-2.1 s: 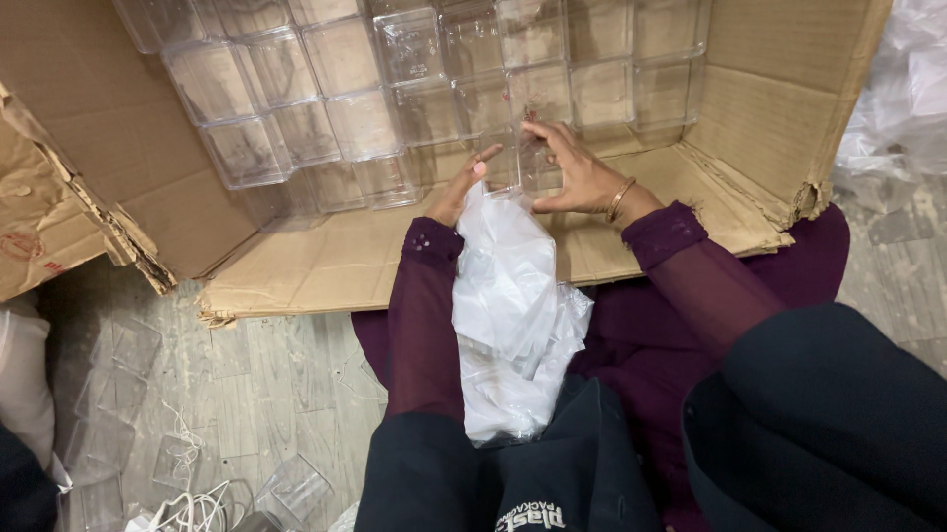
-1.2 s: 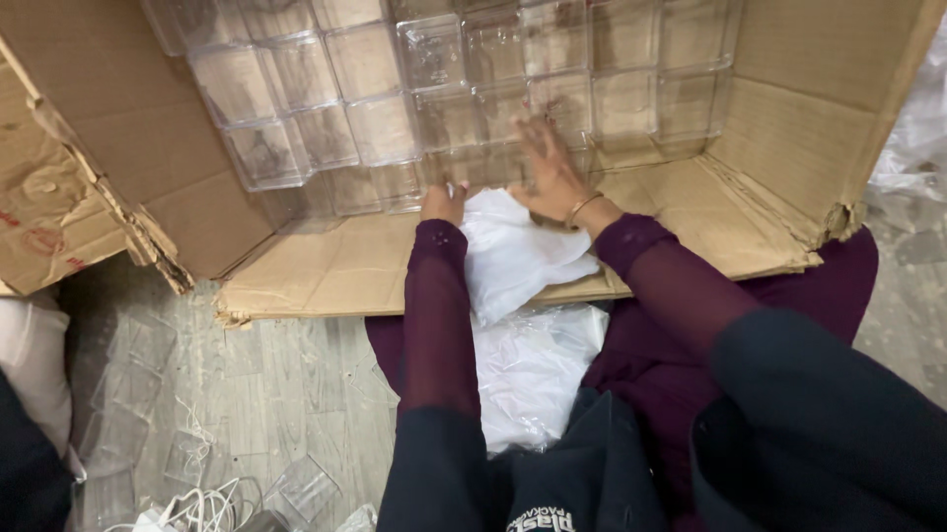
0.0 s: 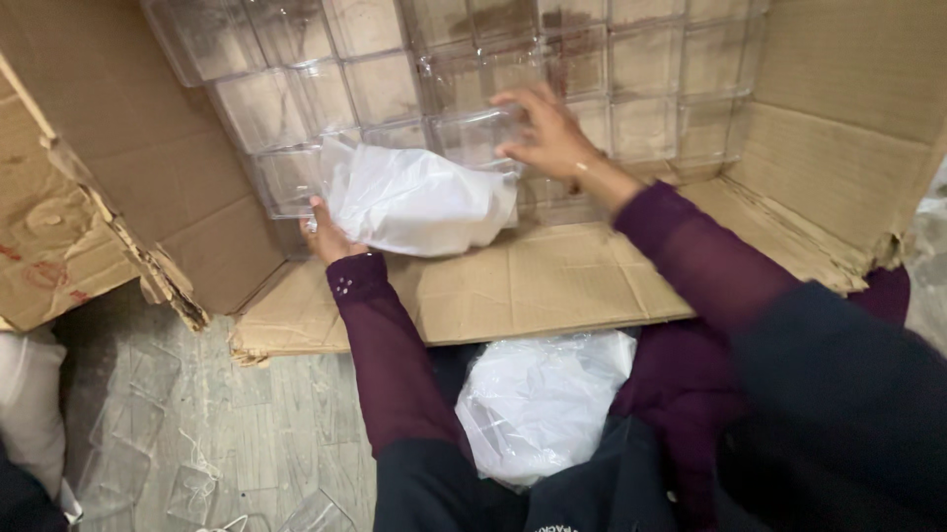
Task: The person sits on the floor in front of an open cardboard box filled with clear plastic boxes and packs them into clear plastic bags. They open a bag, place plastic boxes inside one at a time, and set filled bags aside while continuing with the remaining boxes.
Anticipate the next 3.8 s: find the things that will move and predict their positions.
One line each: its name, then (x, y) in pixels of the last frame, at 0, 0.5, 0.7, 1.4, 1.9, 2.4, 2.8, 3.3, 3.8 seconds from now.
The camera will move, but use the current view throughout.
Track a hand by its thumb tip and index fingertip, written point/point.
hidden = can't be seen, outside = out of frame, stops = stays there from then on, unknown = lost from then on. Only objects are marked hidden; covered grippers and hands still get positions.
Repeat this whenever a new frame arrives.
bunch of thin plastic bags: (419, 199) (499, 260) (490, 259) (478, 241) (480, 238) (478, 213) (483, 221) (476, 248) (477, 284)
left hand: (309, 185)/(306, 183) (469, 217)/(448, 209) (458, 207)/(447, 208) (436, 199)/(430, 193) (433, 191)/(425, 181) (435, 153)/(395, 142) (445, 168)/(399, 129) (438, 205)/(400, 173) (435, 237)/(409, 192)
right hand: (500, 156)/(494, 104) (668, 72)/(685, 64) (711, 23)/(761, 4) (721, 73)/(768, 26) (651, 183)/(653, 146) (649, 172)/(652, 145) (648, 170)/(653, 142) unknown

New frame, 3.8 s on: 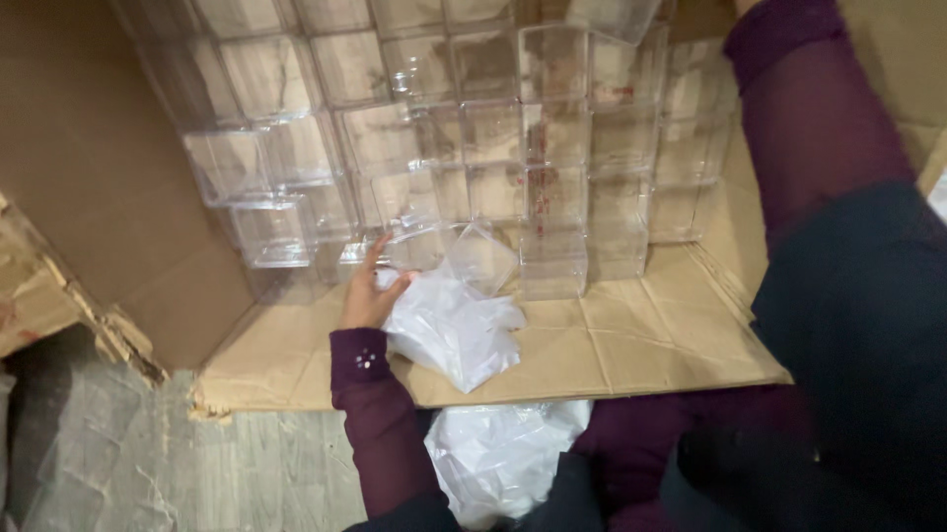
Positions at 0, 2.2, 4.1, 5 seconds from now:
bunch of thin plastic bags: (451, 325) (459, 332) (474, 303) (332, 263)
left hand: (411, 276)/(387, 231) (414, 256)/(365, 226) (400, 223)/(391, 206) (269, 194)/(209, 152)
right hand: (609, 42)/(632, 1) outside (430, 17)/outside (344, 2)/outside

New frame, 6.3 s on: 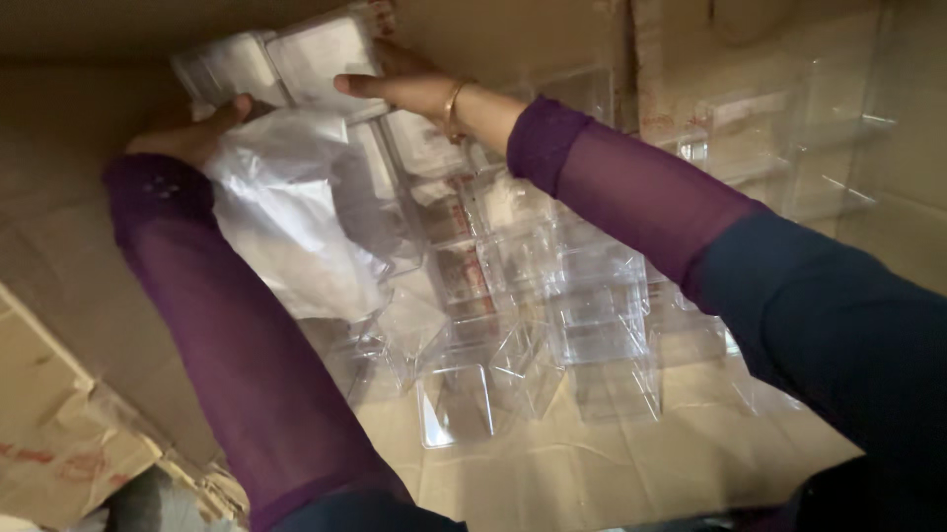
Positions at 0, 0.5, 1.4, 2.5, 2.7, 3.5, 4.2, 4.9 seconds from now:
bunch of thin plastic bags: (296, 214) (385, 228) (607, 461) (467, 527) (563, 455) outside outside outside
clear plastic box: (326, 66) (473, 87) (698, 308) (689, 304) stops
clear plastic box: (234, 81) (332, 102) (620, 395) (619, 427) stops
left hand: (248, 100)/(206, 128) (357, 154)/(297, 154) (588, 416)/(535, 374) (449, 498)/(413, 467) (561, 384)/(501, 370) (623, 468)/(607, 437) (649, 438)/(627, 429) (665, 427)/(673, 416)
right hand: (343, 86)/(369, 33) (498, 112)/(495, 49) (723, 295)/(713, 257) (787, 325)/(793, 305) (783, 321)/(790, 301) (719, 317)/(714, 297) (682, 419)/(667, 401) (721, 408)/(702, 410)

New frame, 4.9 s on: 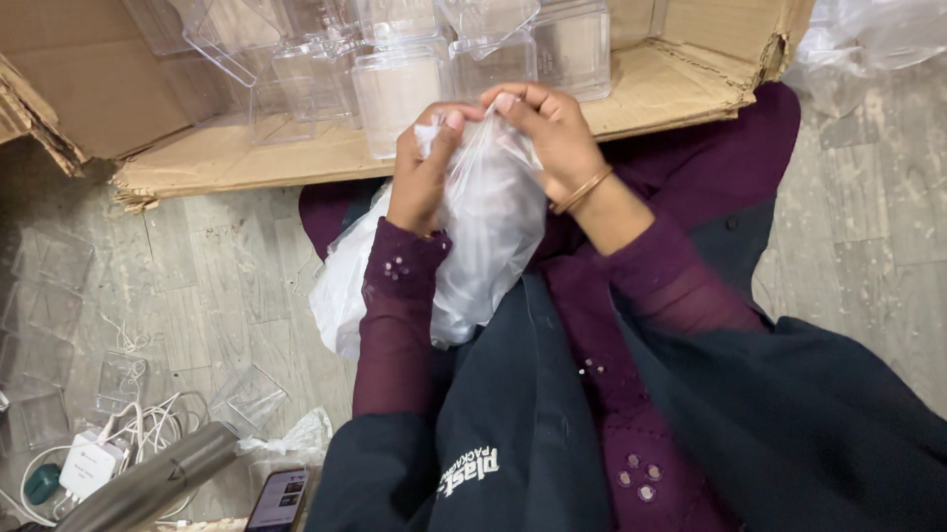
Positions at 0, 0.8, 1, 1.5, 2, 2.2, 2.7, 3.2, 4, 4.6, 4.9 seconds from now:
bunch of thin plastic bags: (481, 222) (470, 222) (470, 221) (485, 211) (407, 207) (466, 225) (480, 257) (526, 227) (514, 218) (519, 225) (504, 227)
clear plastic bag: hidden (515, 146) (512, 145) (535, 152) (432, 168) (482, 187) (543, 188) (716, 154) hidden hidden hidden
left hand: (454, 117)/(469, 122) (452, 92)/(450, 61) (449, 87)/(446, 57) (484, 98)/(481, 77) (352, 93)/(347, 87) (407, 116)/(421, 110) (462, 146)/(471, 138) (544, 93)/(543, 88) (523, 109)/(534, 104) (527, 109)/(528, 125) (503, 85)/(509, 109)
right hand: (502, 106)/(488, 110) (558, 71)/(525, 40) (557, 71)/(530, 33) (571, 73)/(546, 40) (464, 75)/(434, 55) (535, 90)/(519, 75) (563, 122)/(559, 117) (773, 114)/(735, 92) (555, 133)/(557, 121) (566, 111)/(557, 107) (635, 72)/(625, 97)

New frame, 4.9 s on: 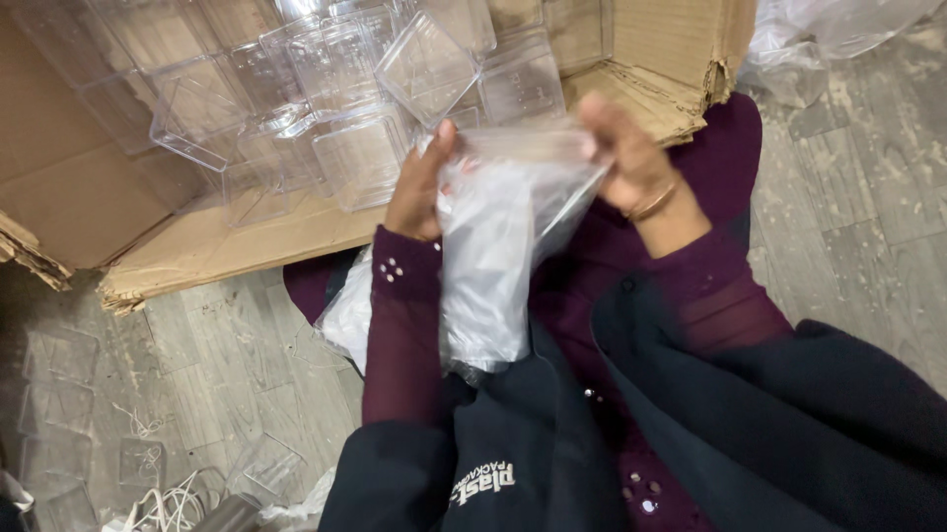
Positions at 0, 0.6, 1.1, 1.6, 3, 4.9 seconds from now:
bunch of thin plastic bags: (485, 266) (512, 261) (541, 259) (558, 240) (444, 255) (512, 249)
clear plastic bag: (533, 199) (560, 179) (577, 230) (821, 35) hidden hidden
left hand: (462, 132)/(473, 152) (492, 127)/(495, 113) (544, 126)/(543, 122) (563, 147)/(564, 117) (383, 85)/(371, 85) (481, 156)/(500, 150)
right hand: (588, 101)/(583, 126) (622, 97)/(614, 77) (631, 152)/(595, 164) outside (450, 4)/outside unknown

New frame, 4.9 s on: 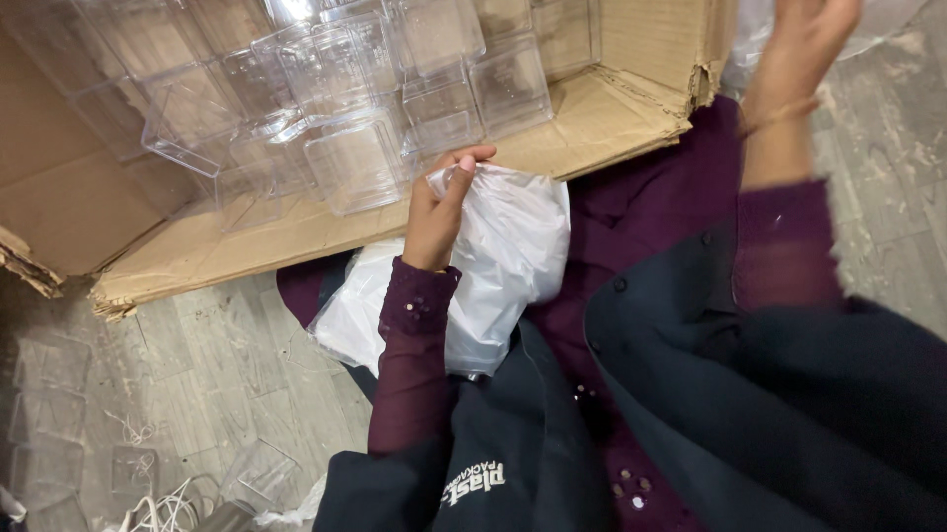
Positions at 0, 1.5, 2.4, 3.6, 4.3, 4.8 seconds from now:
bunch of thin plastic bags: (503, 251) (431, 279) (486, 292) (573, 289) (553, 294) (492, 294)
clear plastic bag: hidden (436, 214) (497, 248) hidden hidden hidden
left hand: (471, 159)/(490, 153) (355, 177)/(344, 182) (427, 197)/(427, 192) (508, 165)/(520, 146) (479, 180)/(483, 164) (463, 190)/(467, 185)

